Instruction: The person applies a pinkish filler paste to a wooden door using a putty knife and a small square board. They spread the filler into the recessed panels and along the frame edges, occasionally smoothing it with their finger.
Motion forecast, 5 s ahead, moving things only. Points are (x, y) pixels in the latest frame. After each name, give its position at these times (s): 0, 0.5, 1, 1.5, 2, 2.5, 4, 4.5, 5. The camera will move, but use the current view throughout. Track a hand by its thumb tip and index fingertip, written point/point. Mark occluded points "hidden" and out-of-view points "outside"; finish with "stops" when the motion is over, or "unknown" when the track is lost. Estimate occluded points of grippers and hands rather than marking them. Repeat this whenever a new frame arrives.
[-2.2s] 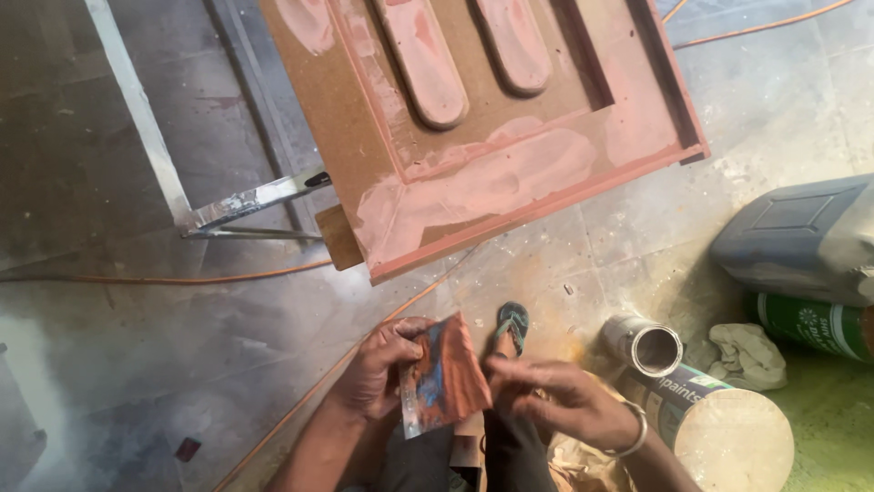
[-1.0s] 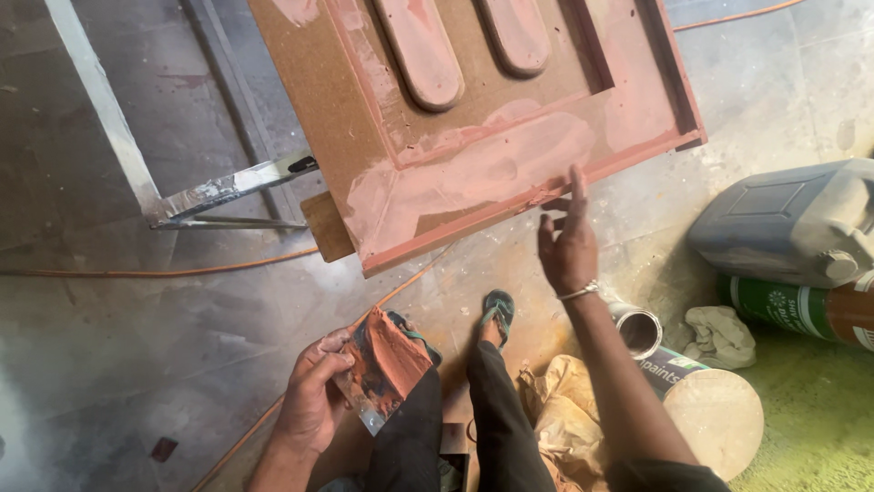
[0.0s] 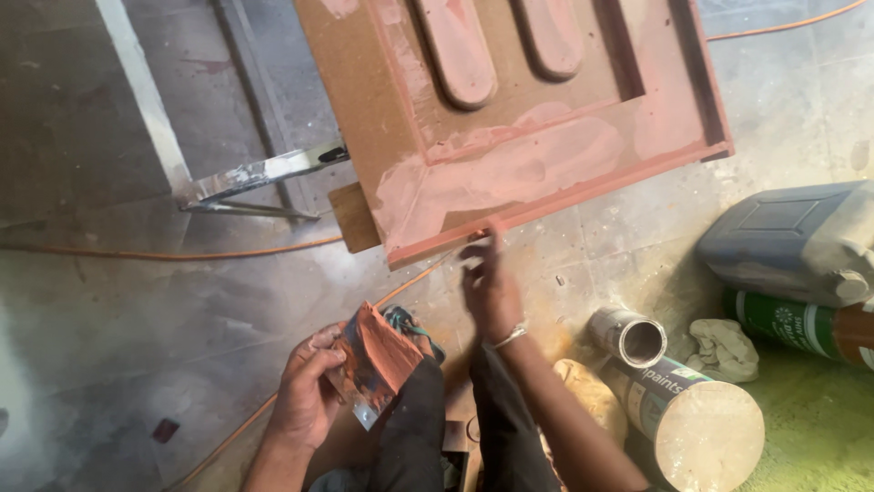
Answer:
metal putty knife: (371, 365) (311, 372) outside (792, 419) outside outside outside outside outside
left hand: (340, 354)/(359, 324) (267, 368)/(294, 332) outside/(307, 447) (753, 400)/(796, 365) outside outside outside outside outside
right hand: (466, 267)/(494, 219) (390, 306)/(398, 241) outside outside outside outside outside outside outside

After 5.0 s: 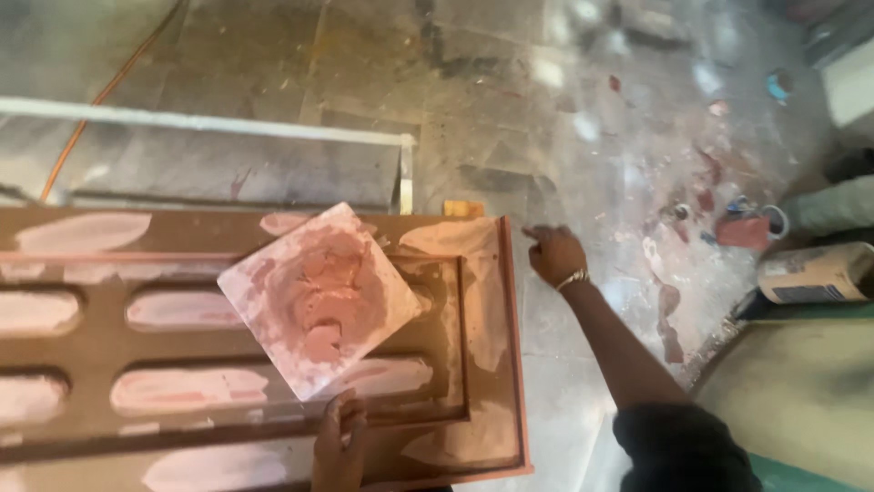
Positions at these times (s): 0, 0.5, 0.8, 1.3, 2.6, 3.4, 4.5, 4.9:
metal putty knife: (347, 426) (399, 437) (418, 436) (364, 457) hidden hidden hidden hidden
left hand: (361, 417)/(351, 392) (411, 433)/(404, 407) (434, 437)/(426, 410) (378, 467)/(384, 440) (143, 490)/(170, 467) outside outside outside
right hand: (537, 252)/(523, 234) (532, 246)/(517, 241) (543, 351)/(524, 344) (541, 471)/(521, 452) outside/(279, 491) outside outside outside

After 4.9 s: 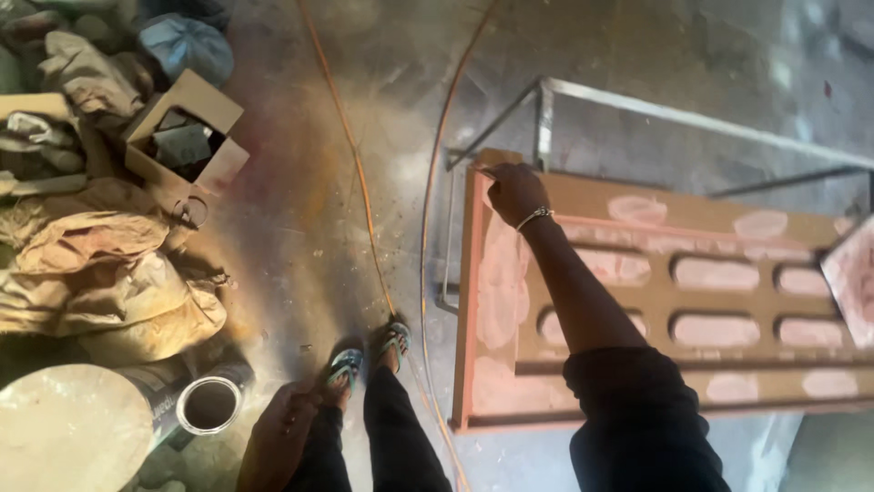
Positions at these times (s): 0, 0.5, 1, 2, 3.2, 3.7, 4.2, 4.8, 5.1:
metal putty knife: hidden hidden hidden (540, 476) (865, 407) (839, 336) (845, 351) (870, 362) (861, 363)
left hand: (312, 409)/(311, 390) (331, 426)/(330, 401) (358, 425)/(357, 399) (411, 416)/(411, 399) (855, 422)/(866, 413) (833, 341)/(832, 341) (839, 347)/(840, 345) (866, 348)/(868, 350) (853, 345)/(849, 346)
right hand: (498, 189)/(484, 179) (488, 240)/(473, 231) (482, 400)/(459, 380) (550, 486)/(536, 456) outside/(856, 391) (856, 354)/(853, 343) (830, 356)/(831, 349) outside (862, 359)/(854, 338)

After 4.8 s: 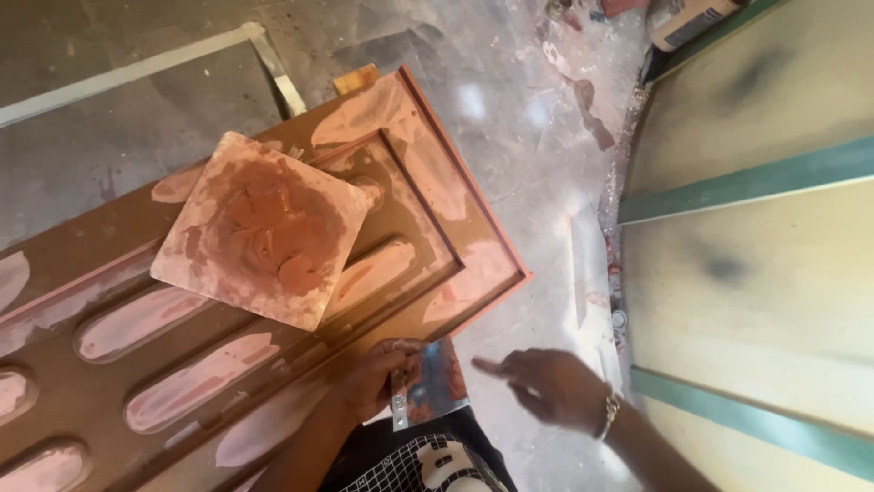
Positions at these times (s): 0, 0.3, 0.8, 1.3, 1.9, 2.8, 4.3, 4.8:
metal putty knife: (427, 383) (433, 381) (487, 347) (492, 282) (323, 240) (327, 232) (522, 234) (672, 203)
square board with pink filler: (261, 230) (261, 230) (261, 230) (261, 230) (270, 242) (247, 230) (542, 269) (688, 166)
left hand: (417, 361)/(432, 357) (406, 359)/(421, 352) (459, 331)/(467, 323) (461, 295)/(465, 282) (336, 326)/(308, 306) (330, 330)/(323, 308) (497, 305)/(495, 309) (615, 192)/(615, 196)
right hand: (515, 380)/(488, 353) (533, 307)/(516, 277) (554, 285)/(527, 266) (545, 296)/(512, 261) (348, 263)/(319, 223) (325, 233)/(334, 231) (527, 236)/(510, 234) (694, 207)/(678, 189)

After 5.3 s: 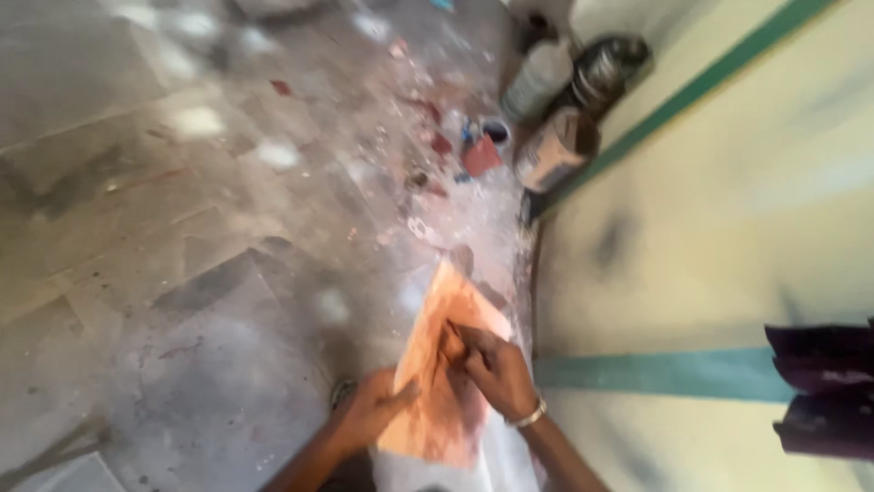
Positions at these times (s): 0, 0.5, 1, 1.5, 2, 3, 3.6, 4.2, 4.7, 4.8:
metal putty knife: (459, 344) (435, 223) (481, 211) (482, 229) (454, 251) (465, 234) (462, 239) (468, 232) (460, 231) (457, 235)
square board with pink filler: (445, 365) (435, 170) (467, 165) (468, 210) stops
small yellowish cup: (417, 180) (417, 180) (417, 180) (417, 180) (417, 180) (447, 201) (458, 202) (457, 203) (444, 204) (433, 205)
left hand: (417, 384)/(420, 394) (400, 215)/(407, 225) (451, 206)/(450, 216) (446, 232)/(445, 241) (438, 239)/(437, 231) (439, 224)/(434, 203) (446, 218)/(455, 202) (446, 211)/(457, 203) (442, 219)/(436, 198) (434, 217)/(424, 198)
right hand: (476, 363)/(464, 339) (438, 218)/(441, 221) (484, 209)/(484, 211) (483, 231)/(482, 227) (458, 256)/(458, 251) (468, 243)/(465, 238) (463, 244)/(462, 241) (469, 238)/(471, 237) (461, 239)/(458, 232) (459, 241)/(458, 237)

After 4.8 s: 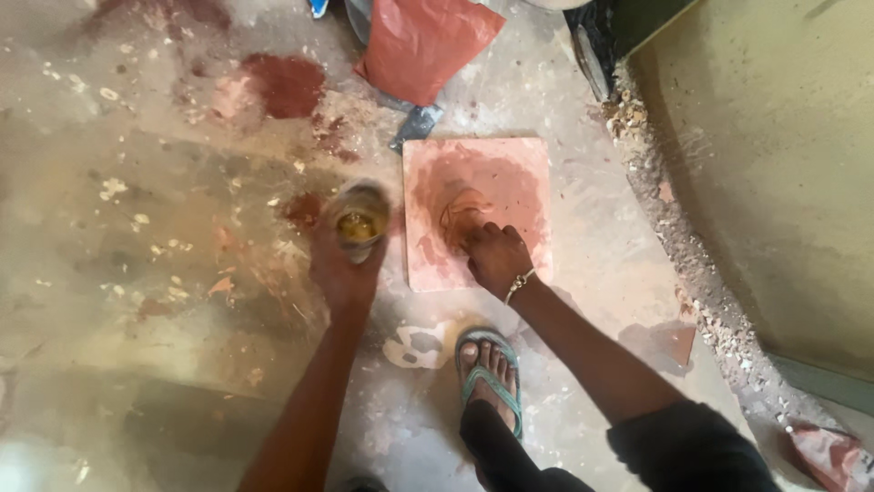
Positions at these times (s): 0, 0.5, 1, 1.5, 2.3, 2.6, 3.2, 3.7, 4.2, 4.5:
metal putty knife: (467, 235) (478, 227) (531, 183) (474, 260) outside hidden hidden hidden hidden hidden
square board with pink filler: (478, 213) (478, 213) (466, 212) (446, 233) hidden hidden hidden hidden hidden hidden
small yellowish cup: (361, 221) (319, 264) (319, 264) (319, 264) (319, 264) (319, 264) hidden hidden hidden hidden
left hand: (386, 239)/(328, 206) (372, 289)/(328, 294) (452, 271)/(413, 270) (426, 253)/(452, 267) outside unknown
right hand: (480, 249)/(471, 236) (488, 246)/(481, 231) (527, 190)/(528, 185) (473, 263)/(468, 256) outside unknown

